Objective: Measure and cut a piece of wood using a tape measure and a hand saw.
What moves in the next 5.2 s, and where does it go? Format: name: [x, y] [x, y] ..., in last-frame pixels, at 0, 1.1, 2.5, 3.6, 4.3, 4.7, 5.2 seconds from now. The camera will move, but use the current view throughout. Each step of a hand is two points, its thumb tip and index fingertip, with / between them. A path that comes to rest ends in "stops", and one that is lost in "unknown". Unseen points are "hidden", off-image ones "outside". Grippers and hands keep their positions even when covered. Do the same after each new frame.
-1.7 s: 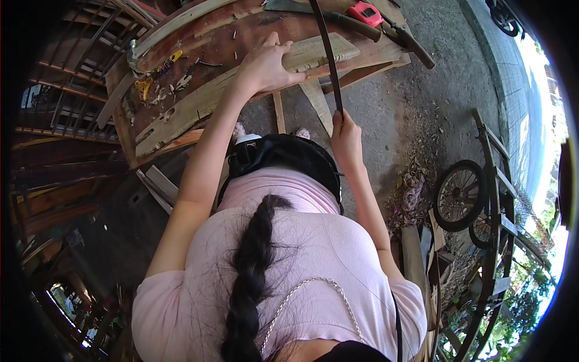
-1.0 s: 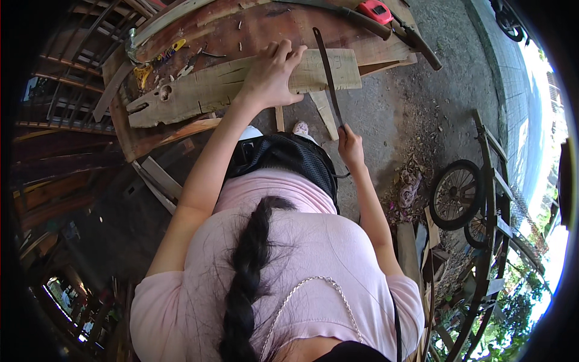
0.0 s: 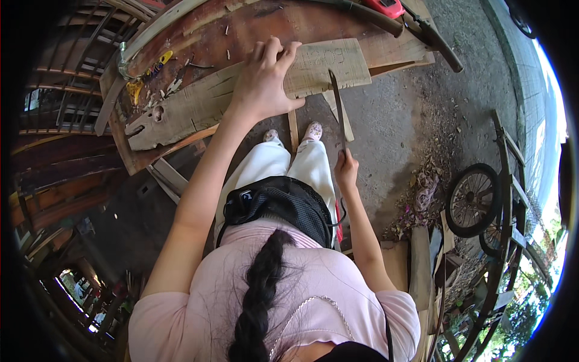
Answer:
long metal saw blade: [339, 109] [355, 70] [345, 80] [338, 78] [346, 89] [338, 115] [345, 75]
pale wooden plank with knot hole: [242, 83] [245, 80] [247, 77] [244, 76] [246, 72] [246, 75] [240, 76]
left hand: [295, 91]/[301, 44] [299, 90]/[313, 43] [298, 91]/[315, 48] [297, 92]/[310, 48] stops
right hand: [337, 146]/[337, 147] [330, 124]/[327, 127] [332, 127]/[334, 125] [327, 125]/[327, 129] [319, 136]/[318, 136] [319, 148]/[318, 150] [326, 125]/[325, 121]

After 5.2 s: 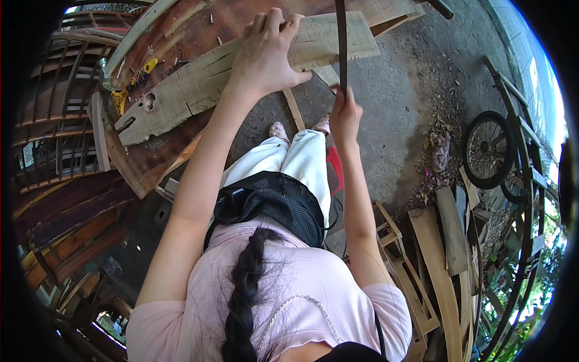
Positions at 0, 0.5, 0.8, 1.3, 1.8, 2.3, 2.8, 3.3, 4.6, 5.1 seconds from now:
long metal saw blade: [343, 43] [343, 54] [347, 45] [347, 67] [349, 43] [348, 80] [375, 37] [371, 62] [362, 46] [345, 45]
right hand: [337, 98]/[335, 94] [333, 110]/[332, 108] [333, 103]/[330, 101] [335, 110]/[333, 108] [336, 92]/[334, 92] [334, 114]/[335, 113] [334, 88]/[332, 90] [331, 99]/[328, 101] [347, 96]/[345, 98] [341, 94]/[338, 99]

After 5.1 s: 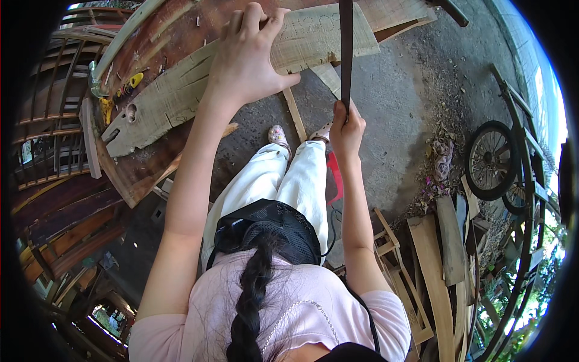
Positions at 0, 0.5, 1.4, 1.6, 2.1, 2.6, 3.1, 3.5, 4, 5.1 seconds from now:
long metal saw blade: [346, 50] [326, 51] [320, 47] [320, 62] [312, 58] [317, 57] [310, 68] [313, 66] [307, 42] [302, 40]
left hand: [289, 67]/[292, 9] [290, 67]/[293, 9] [291, 66]/[292, 11] [294, 68]/[289, 10] [294, 66]/[290, 11] [299, 67]/[292, 13] [301, 67]/[288, 8] [298, 69]/[293, 11] [293, 65]/[285, 9] [288, 68]/[278, 12]
right hand: [341, 104]/[336, 109] [324, 106]/[323, 108] [321, 101]/[321, 106] [315, 114]/[315, 118] [313, 99]/[312, 103] [310, 98]/[309, 102] [313, 123]/[314, 124] [307, 113]/[309, 114] [306, 89]/[312, 92] [300, 83]/[302, 83]

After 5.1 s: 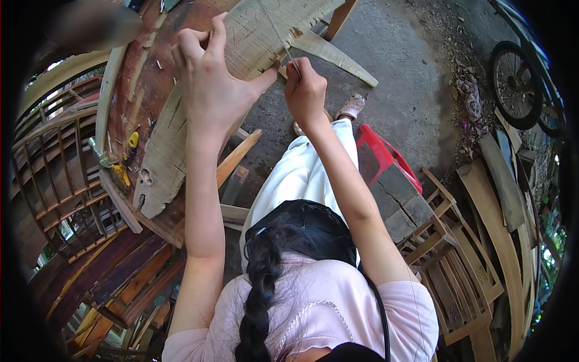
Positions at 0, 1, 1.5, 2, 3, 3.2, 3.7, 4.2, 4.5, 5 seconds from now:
long metal saw blade: [276, 32] [289, 29] [296, 51] [281, 35] [276, 38] [273, 37] [272, 48] [411, 36] outside [205, 10]
pale wooden plank with knot hole: [204, 81] [200, 84] [204, 81] [203, 84] [205, 81] [204, 81] [201, 83] [199, 96] [195, 99] [186, 122]
left hand: [270, 68]/[228, 19] [272, 69]/[228, 19] [270, 73]/[232, 23] [268, 69]/[230, 19] [272, 68]/[229, 19] [268, 64]/[223, 16] [271, 65]/[228, 17] [274, 62]/[226, 17] [272, 61]/[219, 14] [264, 76]/[181, 55]
right hand: [295, 75]/[297, 74] [296, 75]/[301, 79] [308, 100]/[312, 100] [302, 89]/[305, 92] [302, 92]/[305, 93] [308, 95]/[310, 96] [364, 70]/[365, 70] [409, 108]/[401, 124] [435, 75]/[433, 88] outside

